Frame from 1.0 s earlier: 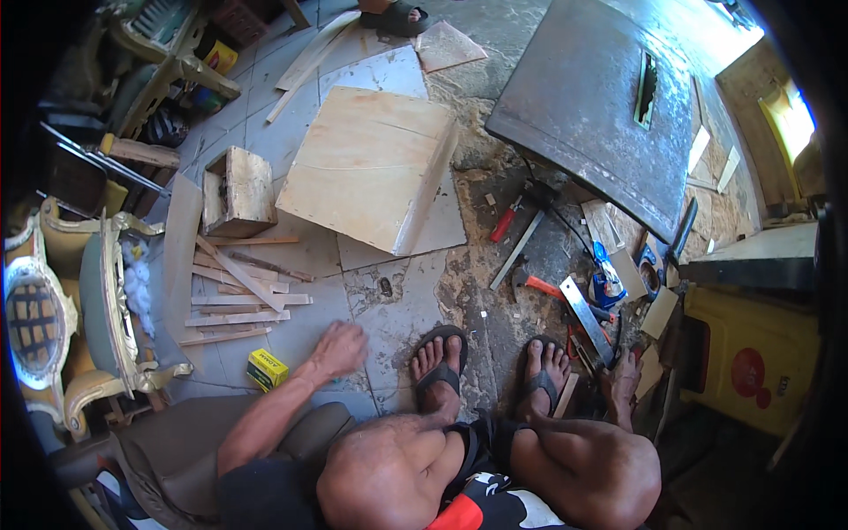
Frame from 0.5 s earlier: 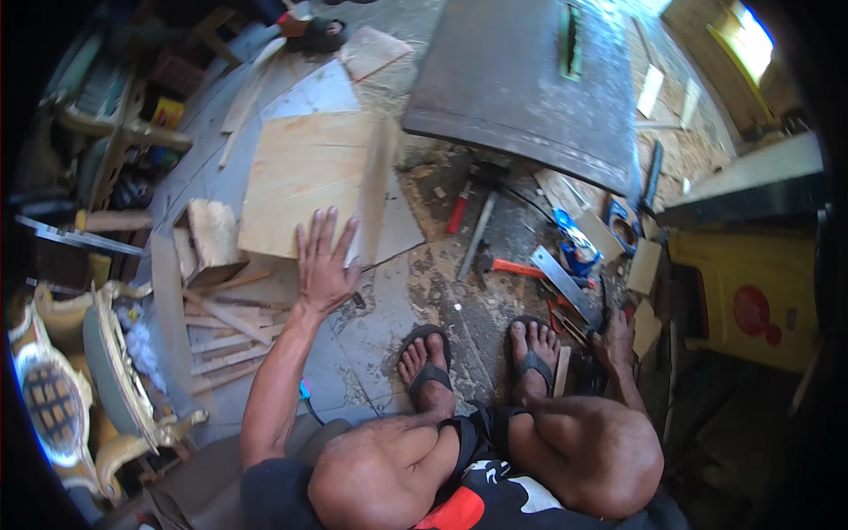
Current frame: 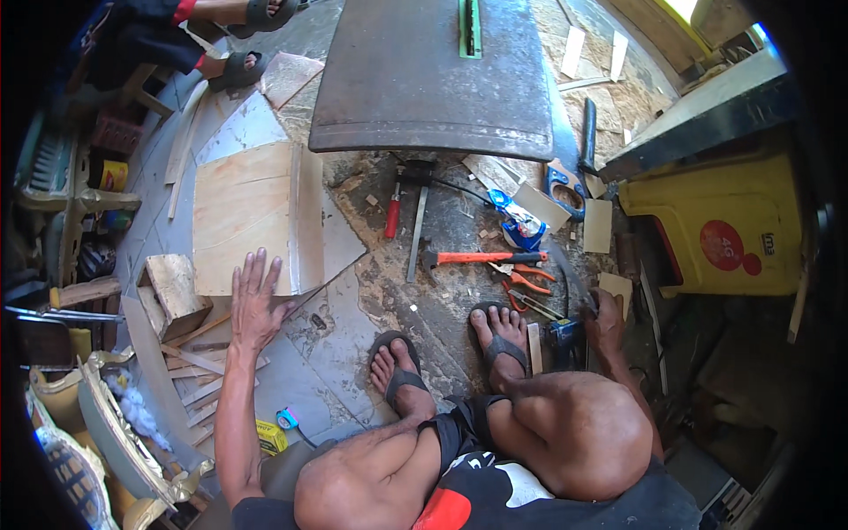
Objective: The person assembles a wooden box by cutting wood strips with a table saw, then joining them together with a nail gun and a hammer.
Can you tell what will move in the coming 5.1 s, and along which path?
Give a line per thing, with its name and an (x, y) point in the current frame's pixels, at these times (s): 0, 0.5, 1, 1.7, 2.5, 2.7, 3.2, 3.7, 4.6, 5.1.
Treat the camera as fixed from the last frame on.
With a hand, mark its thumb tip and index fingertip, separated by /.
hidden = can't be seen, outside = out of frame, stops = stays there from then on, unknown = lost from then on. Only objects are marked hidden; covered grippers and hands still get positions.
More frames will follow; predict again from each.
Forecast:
light plywood panel: (242, 219) (249, 209) (249, 200) (260, 208) (252, 248) (240, 268) (245, 264) stops
open plywood box: (307, 219) (307, 219) (307, 219) (314, 242) (316, 260) (307, 261) (315, 251) (297, 228) (296, 221) (296, 221)
steel try square: (574, 278) (619, 279) stops
pale yellow pencil: (537, 306) (537, 306) (537, 306) (537, 306) (537, 306) (537, 301) (481, 253) (363, 249) (333, 250) (330, 249)
left hand: (288, 305)/(278, 257) (288, 296)/(299, 258) (255, 229)/(234, 204) (228, 253)/(206, 262) (228, 296)/(229, 294) (226, 330)/(218, 336) (312, 253)/(279, 216) (318, 269)/(300, 239) (313, 267)/(299, 251) (314, 267)/(300, 254)
right hand: (575, 351)/(586, 330) (620, 320)/(638, 303) (582, 315)/(593, 293) (582, 315)/(591, 296) (546, 315)/(550, 298) (541, 314)/(542, 299) (483, 273)/(483, 264) (371, 273)/(377, 267) (356, 285)/(352, 269) (357, 283)/(353, 271)

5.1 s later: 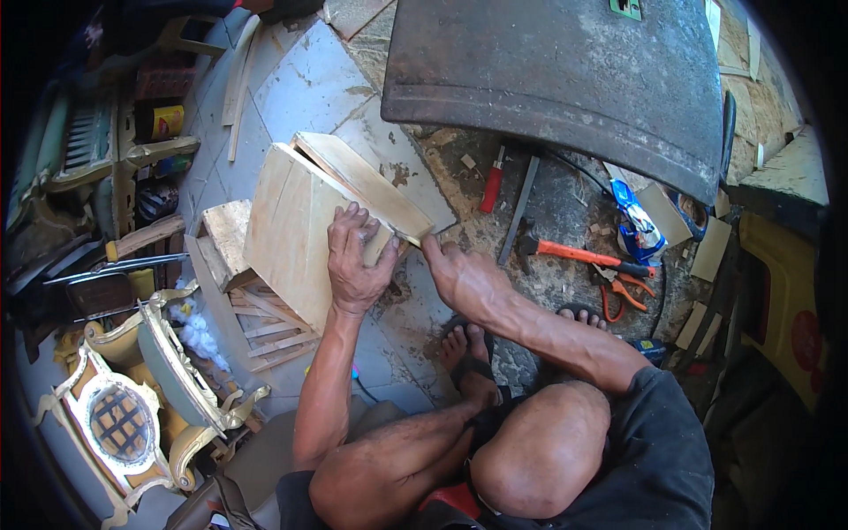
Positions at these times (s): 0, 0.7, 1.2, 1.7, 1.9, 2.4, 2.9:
light plywood panel: (303, 232) (303, 232) (302, 232) (303, 233) (322, 239) stops
pale yellow pencil: (412, 240) (414, 237) (415, 255) (443, 260) (458, 267) (448, 283) (435, 274)
left hand: (392, 239)/(376, 226) (391, 239)/(375, 226) (394, 254)/(374, 227) (389, 263)/(371, 231) (331, 221)/(308, 202) (253, 211)/(250, 218) (368, 234)/(336, 210)
right hand: (441, 265)/(439, 248) (437, 260)/(437, 245) (441, 277)/(437, 259) (456, 277)/(462, 267) (465, 283)/(472, 273) (461, 294)/(468, 284) (455, 291)/(454, 273)

